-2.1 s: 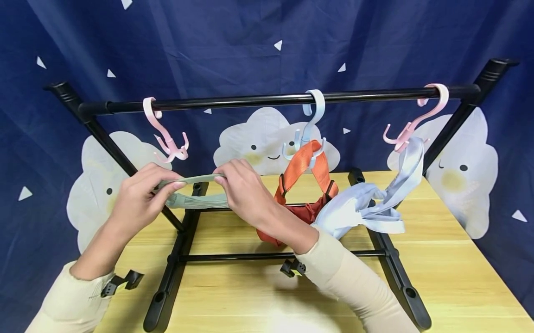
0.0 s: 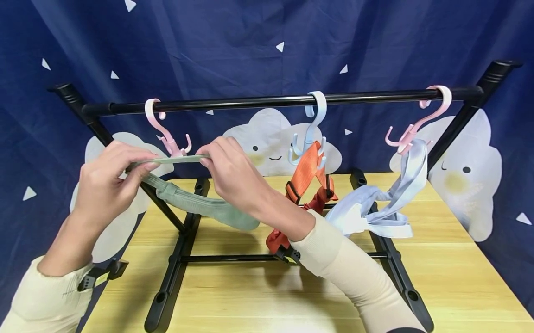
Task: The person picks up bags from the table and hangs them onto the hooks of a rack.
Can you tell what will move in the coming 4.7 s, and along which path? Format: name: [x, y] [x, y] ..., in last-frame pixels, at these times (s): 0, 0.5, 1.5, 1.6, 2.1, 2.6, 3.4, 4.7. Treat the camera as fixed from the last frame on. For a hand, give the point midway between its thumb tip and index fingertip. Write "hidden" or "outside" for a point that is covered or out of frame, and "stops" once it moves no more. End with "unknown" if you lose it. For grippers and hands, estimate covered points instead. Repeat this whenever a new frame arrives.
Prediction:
left hand: [151, 160] [148, 148] [143, 137] [144, 137] [146, 138] [149, 142] [153, 147] [159, 154]
right hand: [199, 155] [193, 145] [189, 141] [189, 141] [189, 144] [193, 148] [197, 151] [199, 156]

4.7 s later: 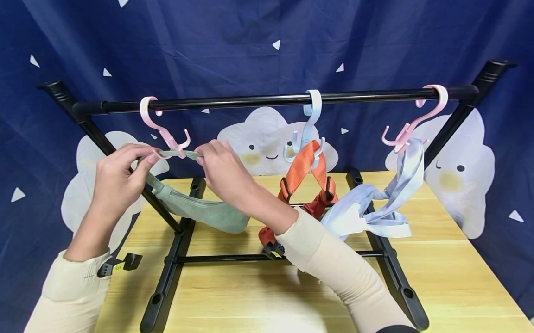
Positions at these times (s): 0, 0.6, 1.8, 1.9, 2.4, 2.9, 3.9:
green fabric shoulder bag: [201, 211] [203, 213] [207, 218] stops
left hand: [154, 153] [153, 157] [155, 163] [155, 164] [158, 166] [156, 168] [152, 176]
right hand: [195, 155] [197, 160] [201, 167] [201, 168] [206, 167] [210, 167] [227, 186]

